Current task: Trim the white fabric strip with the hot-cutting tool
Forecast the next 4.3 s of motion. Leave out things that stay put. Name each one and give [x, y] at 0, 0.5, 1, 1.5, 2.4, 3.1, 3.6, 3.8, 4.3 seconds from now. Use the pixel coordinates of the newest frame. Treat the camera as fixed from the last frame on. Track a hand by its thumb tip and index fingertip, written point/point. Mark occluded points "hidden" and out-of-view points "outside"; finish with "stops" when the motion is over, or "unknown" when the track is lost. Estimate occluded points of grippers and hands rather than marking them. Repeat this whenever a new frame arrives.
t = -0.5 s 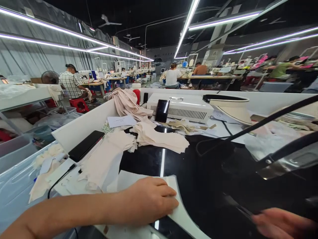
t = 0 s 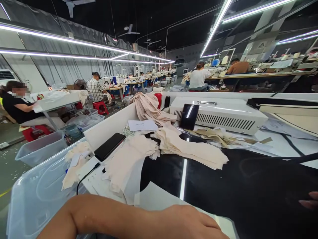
white fabric piece: [177, 215] [157, 205] [161, 213] [162, 211] [160, 211] [158, 210] stops

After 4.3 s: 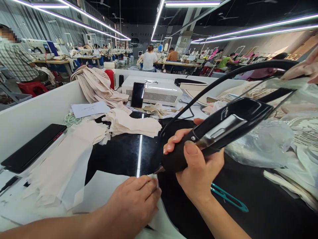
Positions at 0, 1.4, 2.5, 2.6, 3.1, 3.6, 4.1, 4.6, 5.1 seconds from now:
white fabric piece: [109, 187] [102, 178] [111, 178] [111, 178] [111, 179] [111, 177] [110, 176] [107, 174] [107, 175]
black hot-cutting tool: [218, 133] [269, 154] [286, 173] [293, 171] [282, 167] [304, 176] [291, 177] [293, 182] [277, 173]
left hand: [159, 200]/[159, 188] [148, 177]/[149, 168] [168, 215]/[166, 195] [167, 214]/[165, 196] [166, 216]/[166, 198] [165, 213]/[166, 196] [158, 200]/[162, 197] [155, 189]/[156, 194] [154, 189]/[155, 193]
right hand: [181, 137]/[189, 124] [210, 154]/[226, 137] [226, 177]/[234, 152] [229, 173]/[237, 151] [221, 167]/[232, 148] [226, 168]/[237, 151] [224, 174]/[233, 155] [225, 175]/[235, 156] [224, 165]/[236, 146]

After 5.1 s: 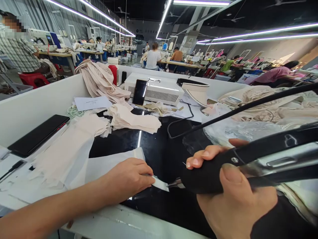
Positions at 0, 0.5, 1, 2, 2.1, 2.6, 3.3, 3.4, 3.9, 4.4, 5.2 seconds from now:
white fabric piece: [107, 166] [109, 166] [108, 166] [107, 166] [107, 166] [107, 164] [139, 189] [137, 189] [132, 187] stops
black hot-cutting tool: [261, 163] [226, 146] [242, 154] [237, 155] [249, 165] [253, 162] [243, 148] [233, 146] [214, 138] [219, 141] [216, 140]
left hand: [151, 181]/[151, 184] [151, 181]/[152, 185] [149, 180]/[150, 185] [151, 181]/[152, 185] [150, 181]/[151, 185] [151, 178]/[152, 179] [138, 173]/[139, 178] [143, 168]/[148, 168] [149, 180]/[154, 164] [148, 181]/[156, 164] [149, 181]/[151, 167]
right hand: [216, 155]/[229, 141] [186, 144]/[203, 132] [203, 149]/[220, 138] [197, 153]/[212, 141] [208, 156]/[220, 142] [204, 155]/[221, 143] [208, 140]/[213, 141] [202, 140]/[207, 140] [188, 135]/[194, 134] [190, 136]/[199, 135] [187, 136]/[196, 135]

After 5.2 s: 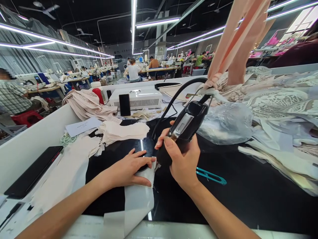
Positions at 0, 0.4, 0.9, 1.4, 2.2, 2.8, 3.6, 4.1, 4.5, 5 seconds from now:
white fabric piece: [138, 201] [135, 202] [136, 201] [136, 202] [135, 201] [142, 197] [136, 192] [137, 194] [136, 198] [140, 197]
black hot-cutting tool: [182, 131] [180, 130] [179, 129] [182, 132] [178, 138] [181, 133] [195, 143] [208, 155] [199, 160] [177, 120]
left hand: [150, 188]/[150, 173] [148, 188]/[151, 172] [149, 189]/[151, 173] [148, 188]/[153, 174] [148, 188]/[155, 171] [143, 191]/[144, 192] [139, 170]/[148, 170] [138, 173]/[146, 172] [139, 175]/[148, 172] [140, 176]/[149, 173]
right hand: [161, 135]/[169, 132] [158, 135]/[166, 132] [158, 133]/[166, 130] [158, 138]/[165, 133] [154, 144]/[162, 135] [151, 144]/[167, 140] [166, 154]/[173, 136] [176, 162]/[183, 145] [181, 161]/[186, 142] [154, 127]/[166, 119]

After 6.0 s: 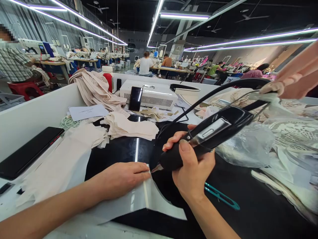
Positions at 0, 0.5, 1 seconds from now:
black hot-cutting tool: [206, 136] [208, 142] [221, 148]
right hand: [175, 136]/[189, 129] [174, 141]/[187, 133] [183, 146]/[197, 137]

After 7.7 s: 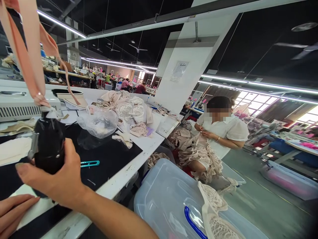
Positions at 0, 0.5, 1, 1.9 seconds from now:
white fabric piece: hidden hidden [38, 204] [48, 200]
black hot-cutting tool: hidden hidden [53, 148] [82, 138]

